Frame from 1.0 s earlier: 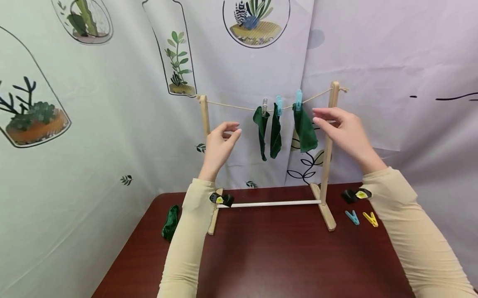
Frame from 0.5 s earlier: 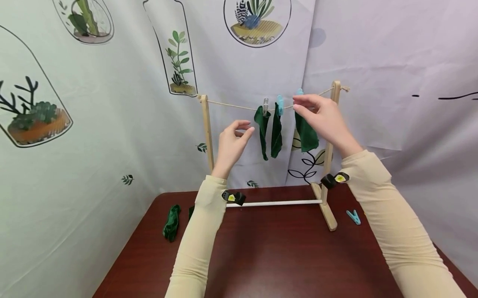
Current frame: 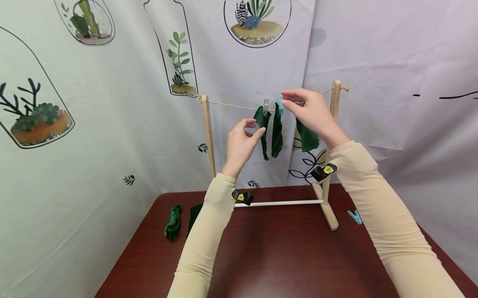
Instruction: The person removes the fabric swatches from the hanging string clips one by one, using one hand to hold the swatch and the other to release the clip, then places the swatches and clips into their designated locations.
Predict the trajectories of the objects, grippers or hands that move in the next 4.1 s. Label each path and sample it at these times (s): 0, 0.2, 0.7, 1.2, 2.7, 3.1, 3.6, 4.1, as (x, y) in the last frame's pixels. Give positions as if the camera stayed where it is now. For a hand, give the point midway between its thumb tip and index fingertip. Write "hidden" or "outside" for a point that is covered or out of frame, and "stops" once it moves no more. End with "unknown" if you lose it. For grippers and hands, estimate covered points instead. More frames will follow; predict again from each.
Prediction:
clear plastic clip: (266, 105) (266, 105) (266, 105) (266, 105) (264, 109) (264, 109) (265, 98) (266, 94)
left hand: (258, 124) (260, 125) (257, 126) (250, 125) stops
right hand: (280, 94) (280, 92) (272, 88) (262, 92) (261, 99) (261, 100) (263, 88) (265, 83)

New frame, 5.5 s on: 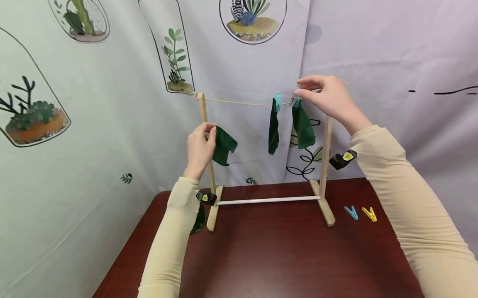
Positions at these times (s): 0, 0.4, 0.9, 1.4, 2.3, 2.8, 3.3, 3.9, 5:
green velvet swatch: (223, 145) (201, 146) (180, 169) (162, 198) (148, 211) (153, 206) (158, 220) (156, 233) (158, 216)
clear plastic clip: (294, 99) (307, 103) (332, 116) (344, 145) (358, 173) (368, 188) (377, 201) (381, 211) (382, 215)
left hand: (211, 126) (186, 130) (165, 153) (151, 190) (133, 200) (139, 197) (146, 202) (150, 233) (152, 220)
right hand: (294, 84) (310, 87) (336, 103) (344, 133) (358, 165) (370, 180) (378, 194) (382, 205) (381, 207)

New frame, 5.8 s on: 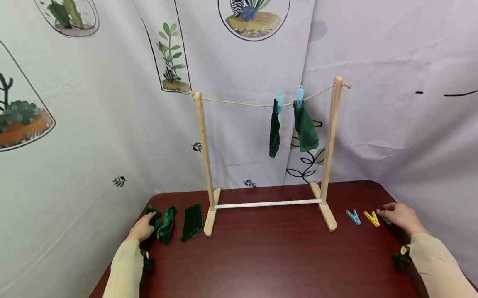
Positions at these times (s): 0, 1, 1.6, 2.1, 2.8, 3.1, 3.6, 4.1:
green velvet swatch: (153, 221) (143, 232) stops
left hand: (145, 222) (150, 176) (177, 147) (205, 134) (247, 131) (259, 131) (270, 132) (273, 130)
right hand: (385, 211) (386, 161) (364, 124) (344, 98) (316, 77) (303, 78) (285, 86) (280, 90)

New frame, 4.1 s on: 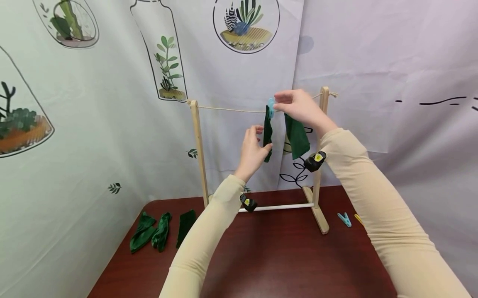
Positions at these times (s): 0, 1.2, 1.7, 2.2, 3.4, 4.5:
narrow green velvet swatch: (267, 134) (267, 136) (265, 136) (265, 135) (266, 134) (240, 148)
light blue plastic clip: (271, 108) (270, 109) (271, 111) (272, 111) (277, 106) (349, 117)
left hand: (265, 136) (261, 131) (260, 131) (260, 131) (261, 130) (236, 137)
right hand: (272, 98) (267, 101) (268, 101) (269, 100) (275, 93) (346, 104)

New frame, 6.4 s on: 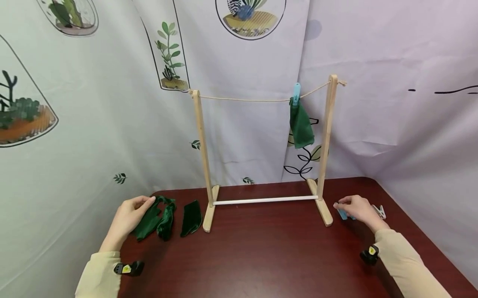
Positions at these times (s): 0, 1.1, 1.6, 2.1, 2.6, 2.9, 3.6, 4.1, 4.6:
narrow green velvet swatch: (149, 219) (138, 264) stops
left hand: (149, 201) (135, 257) (138, 262) (136, 254) (147, 233) (156, 220) (177, 192) (190, 172) (204, 157)
right hand: (337, 206) (335, 215) (336, 215) (338, 213) (345, 203) (348, 193) (353, 157) (354, 128) (354, 108)

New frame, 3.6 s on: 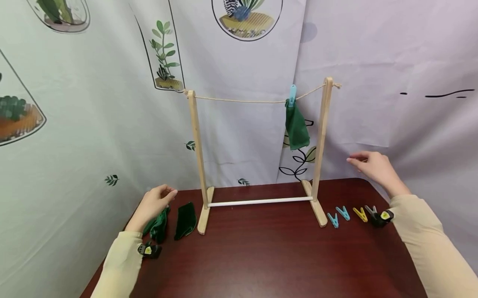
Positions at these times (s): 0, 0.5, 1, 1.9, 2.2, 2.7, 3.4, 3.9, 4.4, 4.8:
left hand: (172, 194) (185, 173) (199, 158) (240, 135) (253, 127) (276, 121) (286, 122) stops
right hand: (348, 158) (349, 130) (349, 110) (324, 88) (313, 85) (300, 82) (292, 86) stops

